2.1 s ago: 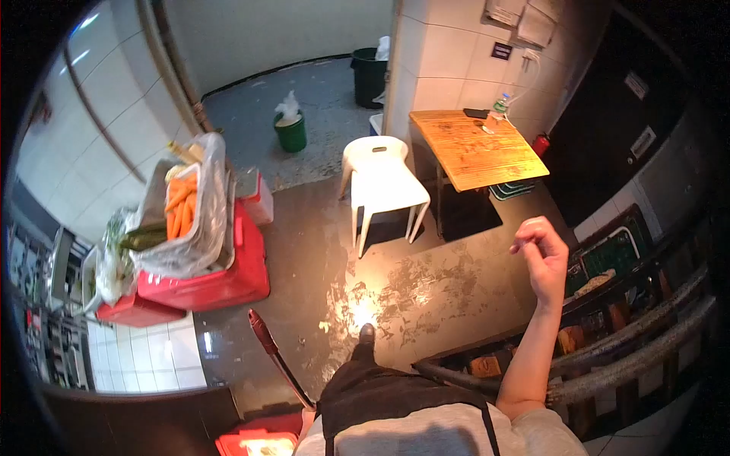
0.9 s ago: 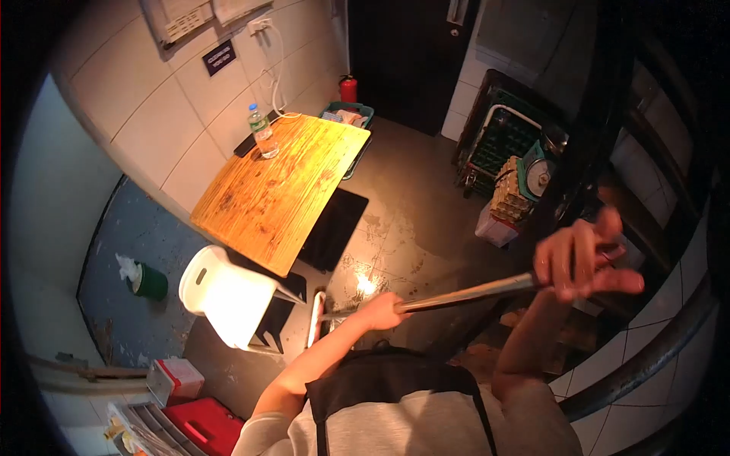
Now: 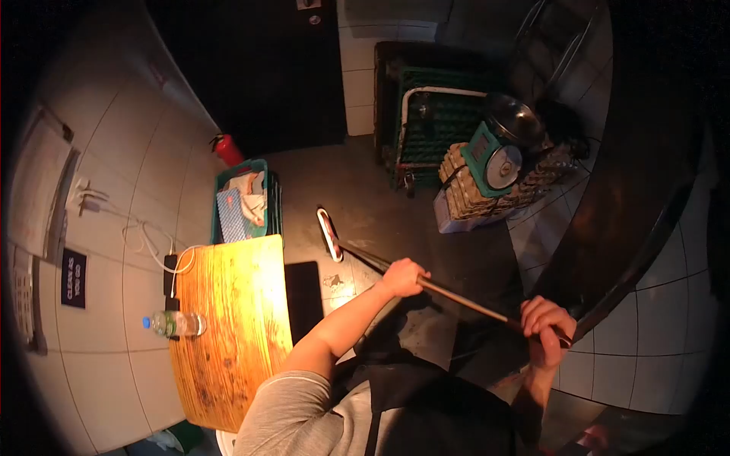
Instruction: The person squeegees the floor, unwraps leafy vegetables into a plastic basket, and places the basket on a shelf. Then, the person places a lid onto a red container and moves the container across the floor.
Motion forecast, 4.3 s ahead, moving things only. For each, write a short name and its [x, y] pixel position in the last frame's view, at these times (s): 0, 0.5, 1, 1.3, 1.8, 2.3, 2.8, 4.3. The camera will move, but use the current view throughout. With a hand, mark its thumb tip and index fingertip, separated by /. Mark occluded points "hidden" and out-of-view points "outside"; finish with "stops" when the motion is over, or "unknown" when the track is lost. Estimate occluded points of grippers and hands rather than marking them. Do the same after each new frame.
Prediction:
long-handled floor broom with red grip: [428, 283] [390, 176] [425, 191] [470, 259] [503, 254] [473, 273] [472, 247] [453, 229]
left hand: [425, 278]/[422, 278] [376, 194]/[379, 190] [409, 223]/[409, 220] [445, 292]/[449, 297] [486, 272]/[489, 267] [451, 284]/[453, 288] [455, 250]/[456, 257] [442, 229]/[441, 234]
right hand: [544, 332]/[538, 333] [459, 189]/[458, 196] [490, 176]/[480, 194] [559, 283]/[544, 299] [507, 294]/[492, 300] [431, 303]/[420, 289] [449, 252]/[438, 244] [411, 225]/[410, 222]

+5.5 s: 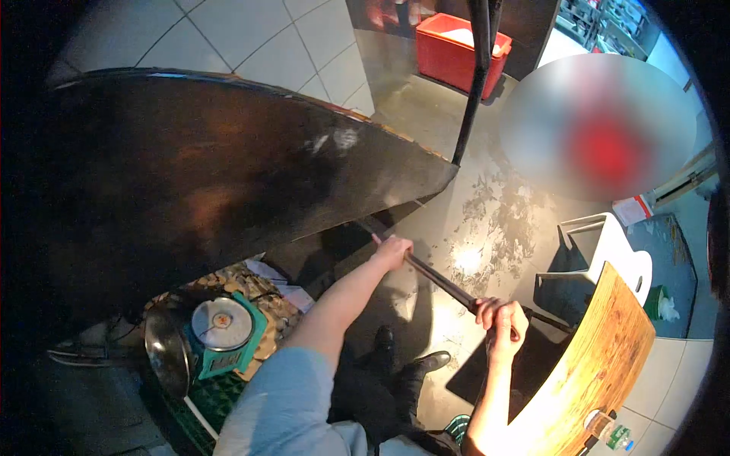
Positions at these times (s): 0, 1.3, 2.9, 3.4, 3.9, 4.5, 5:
long-handled floor broom with red grip: [413, 260] [483, 394] [534, 413] outside [582, 372] [529, 371] [540, 348]
left hand: [400, 258]/[406, 253] [480, 378]/[489, 371] [536, 366]/[537, 365] outside [582, 393]/[557, 399] [535, 394]/[515, 387] [542, 363]/[526, 365]
right hand: [502, 309]/[493, 323] [658, 420]/[647, 425] outside unknown

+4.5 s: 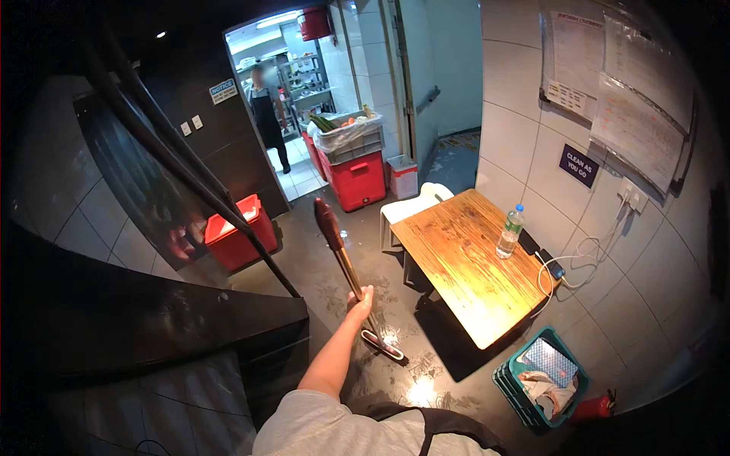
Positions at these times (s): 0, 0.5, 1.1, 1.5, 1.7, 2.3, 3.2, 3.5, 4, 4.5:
long-handled floor broom with red grip: [356, 287] [352, 280] [378, 303] [422, 307] [454, 329] hidden hidden outside outside [500, 452]
black door with metal handle: hidden hidden [649, 411] [632, 451] outside hidden hidden hidden hidden hidden
left hand: [372, 287]/[369, 298] [367, 281]/[365, 291] [396, 290]/[386, 299] [433, 326]/[418, 323] [459, 354]/[445, 345] outside outside outside outside outside

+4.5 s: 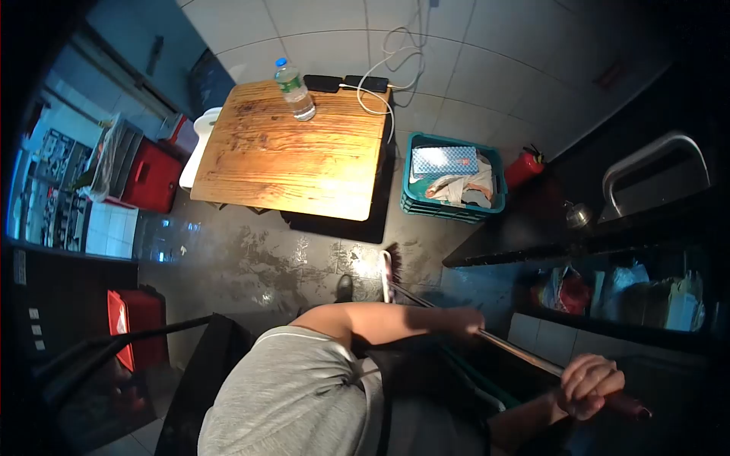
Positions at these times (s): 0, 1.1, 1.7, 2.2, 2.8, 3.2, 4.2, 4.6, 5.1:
long-handled floor broom with red grip: [485, 335] [182, 243] [172, 234] [195, 301] [140, 275] [122, 256] [131, 214] [144, 187] [149, 125]
left hand: [476, 344]/[472, 340] [198, 245]/[197, 243] [182, 235]/[180, 233] [213, 302]/[214, 304] [149, 269]/[153, 268] [129, 258]/[133, 260] [147, 212]/[147, 216] [157, 224]/[154, 224] [226, 346]/[229, 348]
right hand: [601, 408]/[596, 395] [125, 248]/[129, 245] [122, 220]/[129, 212] [81, 222]/[95, 243] [57, 279]/[69, 272] [39, 239]/[46, 240] [61, 196]/[65, 195] [113, 163]/[118, 167] [115, 115]/[124, 115]

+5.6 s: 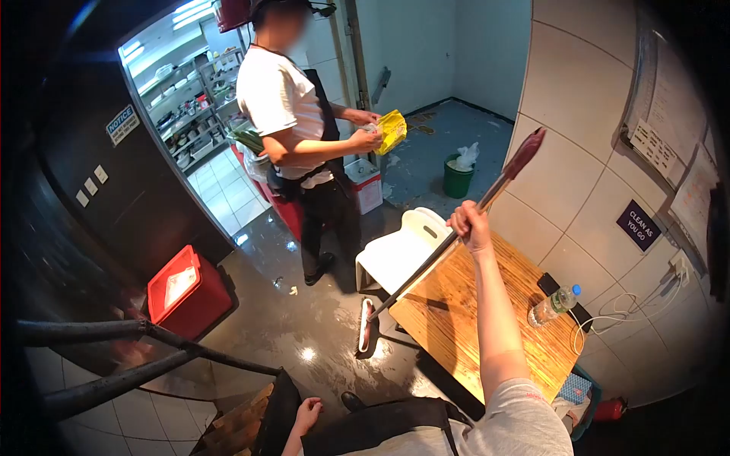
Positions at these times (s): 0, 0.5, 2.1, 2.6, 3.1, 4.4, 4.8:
long-handled floor broom with red grip: [451, 239] [449, 246] [436, 274] stops
gray plastic-lined crate of vegetables: [253, 154] [253, 154] [253, 154] [253, 154] [253, 154] [277, 129] [286, 137]
left hand: [320, 405]/[319, 403] [309, 445]/[309, 447] [283, 363]/[284, 363] unknown
right hand: [463, 204]/[465, 220] [470, 206]/[471, 213] [390, 379]/[395, 377] unknown

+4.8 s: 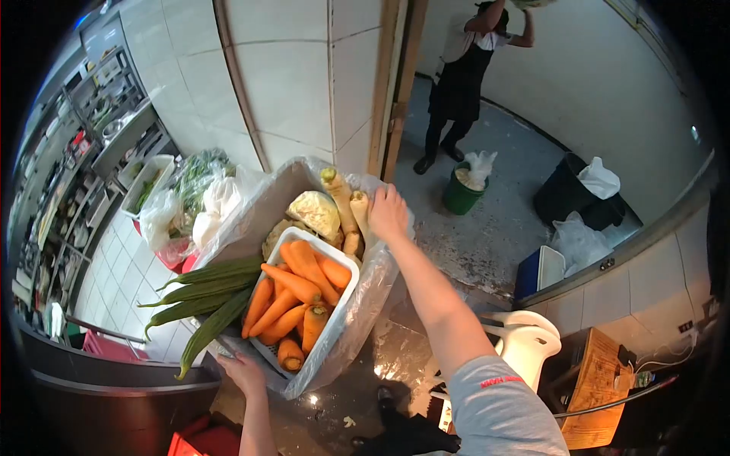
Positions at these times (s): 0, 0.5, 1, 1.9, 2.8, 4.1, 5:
left hand: [236, 354]/[225, 352] outside/[284, 451] outside outside outside [150, 334]/[154, 333] [125, 248]/[128, 249]
right hand: [371, 199]/[381, 190] [422, 428]/[421, 422] [335, 452]/[335, 451] outside outside [166, 361]/[171, 350] [119, 219]/[124, 222]

